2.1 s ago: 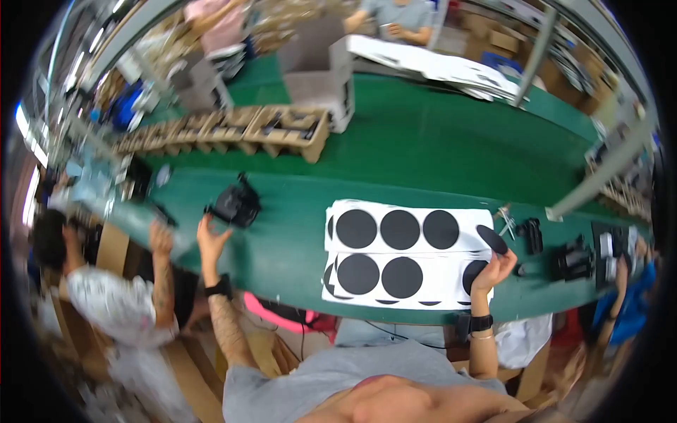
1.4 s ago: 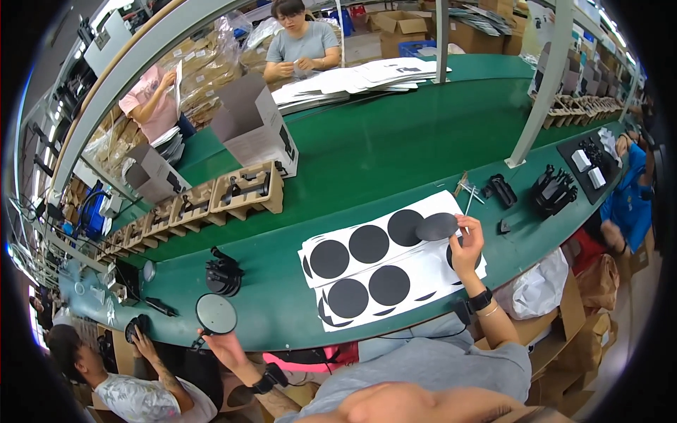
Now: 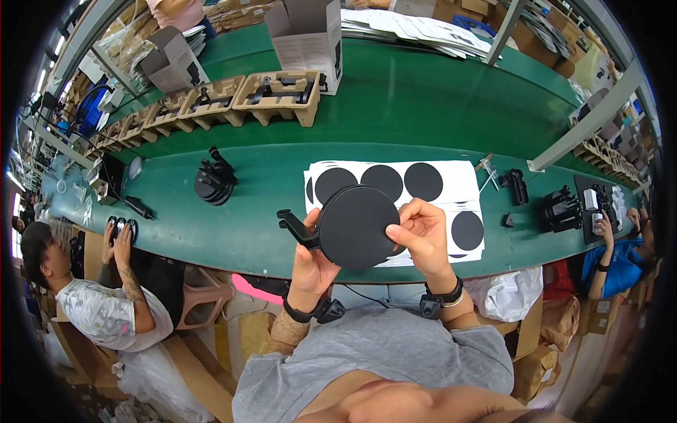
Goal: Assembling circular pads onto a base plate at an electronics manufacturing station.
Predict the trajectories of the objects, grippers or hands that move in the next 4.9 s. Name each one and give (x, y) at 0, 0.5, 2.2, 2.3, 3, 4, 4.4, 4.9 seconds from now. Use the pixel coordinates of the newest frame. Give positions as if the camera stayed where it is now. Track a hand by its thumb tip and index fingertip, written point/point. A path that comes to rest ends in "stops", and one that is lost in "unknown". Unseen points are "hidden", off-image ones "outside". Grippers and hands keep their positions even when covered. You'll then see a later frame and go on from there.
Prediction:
black round adhesive pad: (359, 227) (341, 220) hidden hidden hidden hidden hidden hidden
black round base plate with arm: (354, 225) (335, 219) hidden hidden hidden hidden hidden hidden
black round adhesive pad: (467, 229) (467, 229) (467, 229) (467, 229) hidden (455, 239) (487, 240) (509, 235)
left hand: (296, 253)/(313, 202) (327, 253)/(302, 204) (345, 243)/(341, 230) (346, 244)/(341, 231) (362, 249)/(347, 229) (344, 252)/(333, 234) (341, 249)/(331, 231) (217, 219)/(189, 201)
right hand: (390, 228)/(400, 224) (365, 215)/(378, 217) (241, 75)/(242, 74) (234, 81)/(236, 80) (340, 154)/(326, 142) (455, 243)/(448, 231) (492, 241)/(497, 241) (516, 242)/(526, 240)

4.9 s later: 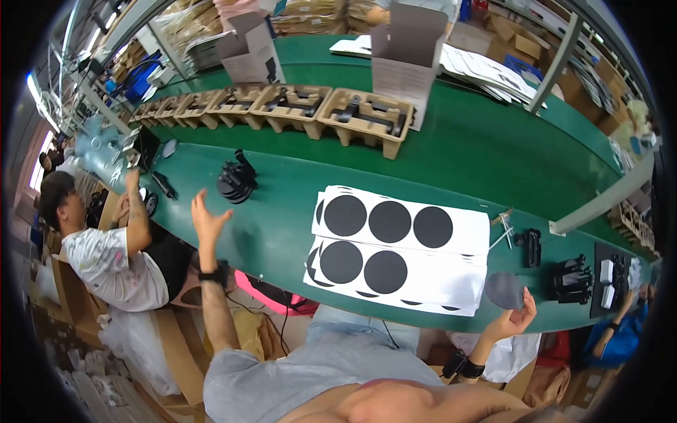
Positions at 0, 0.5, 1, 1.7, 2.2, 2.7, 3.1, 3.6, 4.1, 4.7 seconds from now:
black round adhesive pad: (505, 290) (438, 234) (427, 228) (463, 239) (369, 259) (368, 262) (371, 258) (362, 265) hidden hidden
black round base plate with arm: (236, 181) (230, 177) (228, 184) (242, 233) (365, 255) (366, 260) (370, 258) (366, 259) (385, 232) (300, 87)
left hand: (229, 212)/(207, 189) (232, 198)/(228, 164) (232, 203)/(225, 178) (222, 237)/(224, 201) (307, 252)/(355, 205) (346, 272)/(357, 208) (352, 277)/(350, 209) (348, 266)/(347, 221) (381, 270)/(382, 240) (324, 267)/(319, 259)
right hand: (510, 298)/(521, 299) (454, 246)/(461, 245) (436, 245)/(442, 244) (469, 258)/(479, 258) (401, 267)/(408, 264) (401, 271)/(408, 269) (398, 265)/(406, 263) (390, 281)/(399, 260) (406, 239)/(410, 221) (309, 74)/(313, 71)

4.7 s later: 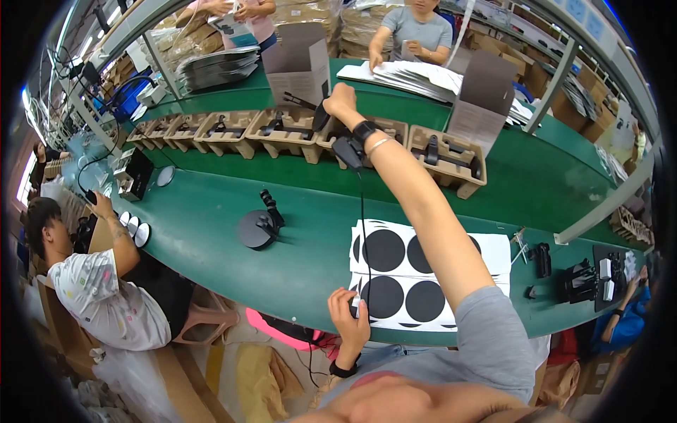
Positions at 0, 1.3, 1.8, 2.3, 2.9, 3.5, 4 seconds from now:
black round adhesive pad: (425, 301) (425, 301) (425, 301) (425, 301) (460, 281) (455, 279) (404, 296)
black round base plate with arm: (256, 228) (256, 228) (256, 228) (256, 228) (256, 228) (262, 233) (403, 292)
left hand: (364, 300)/(357, 293) (366, 300)/(350, 283) (392, 303)/(373, 287) (381, 300)/(362, 281) (351, 293)/(337, 282) (273, 248)/(257, 215) (343, 297)/(373, 246)
right hand: (332, 101)/(335, 98) (407, 297)/(396, 284) (433, 302)/(421, 293) (419, 299)/(408, 287) (467, 280)/(478, 280) (470, 280)/(476, 281) (427, 299)/(432, 292)

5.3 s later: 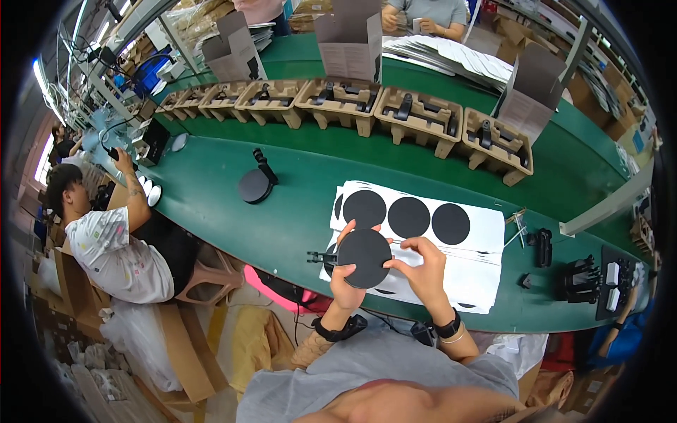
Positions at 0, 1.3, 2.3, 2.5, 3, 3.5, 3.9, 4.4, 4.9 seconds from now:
black round base plate with arm: (361, 257) (387, 247) (321, 90) hidden hidden hidden hidden hidden hidden
black round adhesive pad: (363, 255) (363, 255) (363, 255) (363, 255) (363, 255) (363, 255) (363, 255) (363, 255) (351, 266)
left hand: (351, 264)/(355, 220) (382, 268)/(382, 258) (371, 257)/(357, 240) (375, 261)/(361, 242) (378, 276)/(355, 246) (365, 270)/(338, 228) (346, 265)/(330, 228) (342, 271)/(323, 236) (355, 276)/(338, 241)
right hand: (387, 264)/(402, 249) (406, 253)/(409, 237) (325, 67)/(327, 65) (321, 73)/(321, 72) (324, 99)/(332, 91) (314, 135)/(312, 125) (336, 251)/(334, 228) (329, 259)/(327, 235) (368, 259)/(366, 254)

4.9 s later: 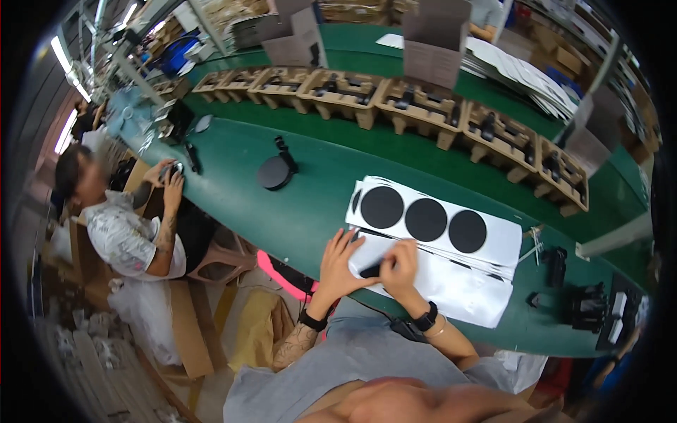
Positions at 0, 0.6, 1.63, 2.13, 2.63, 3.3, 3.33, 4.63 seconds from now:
black round adhesive pad: (373, 269) (408, 256) (393, 251) (387, 245) (373, 249) (406, 275) (408, 274) (391, 212)
black round base plate with arm: (274, 172) (274, 172) (284, 163) (263, 156) (318, 242) (383, 283) (385, 281) (393, 227)
left hand: (373, 279)/(361, 241) (298, 192)/(283, 175) (289, 186)/(274, 153) (273, 164)/(258, 146) (282, 241)/(302, 210) (377, 258)/(403, 234) (378, 257)/(404, 233) (379, 254)/(394, 213)
right hand: (390, 263)/(389, 258) (421, 251)/(432, 255) (401, 244)/(412, 248) (390, 239)/(400, 239) (387, 258)/(395, 249) (435, 269)/(442, 268) (437, 268)/(443, 268) (418, 261)/(425, 260)

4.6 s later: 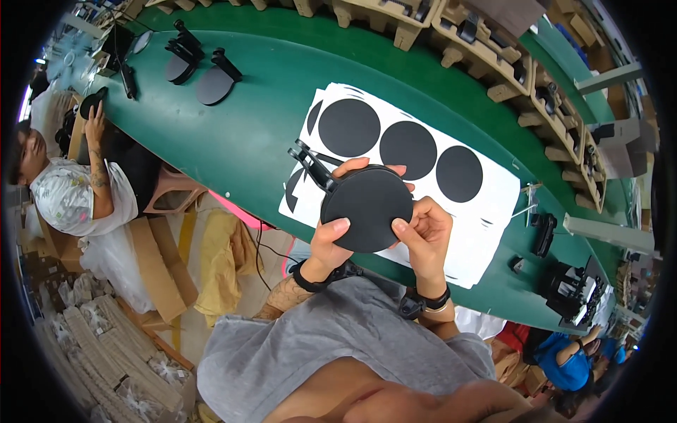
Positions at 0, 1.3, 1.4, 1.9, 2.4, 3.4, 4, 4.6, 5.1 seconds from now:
black round base plate with arm: (366, 207) (384, 194) (391, 183) (384, 161) outside hidden hidden hidden hidden
white backing sheet: (397, 222) (397, 222) (397, 222) (397, 222) (397, 222) (397, 222) (403, 223) (473, 312) hidden
left hand: (341, 223)/(367, 154) (348, 209)/(343, 173) (353, 204)/(354, 179) (357, 178)/(356, 158) (324, 199)/(329, 187) (334, 203)/(336, 194) (354, 204)/(357, 191) (358, 180)/(354, 160) (346, 187)/(343, 170)
right hand: (395, 222)/(405, 222) (402, 211)/(413, 191) (409, 201)/(422, 176) (398, 186)/(416, 149) outside (318, 6)/outside (386, 265)/(422, 244) (467, 312)/(464, 317) (490, 313)/(495, 311)

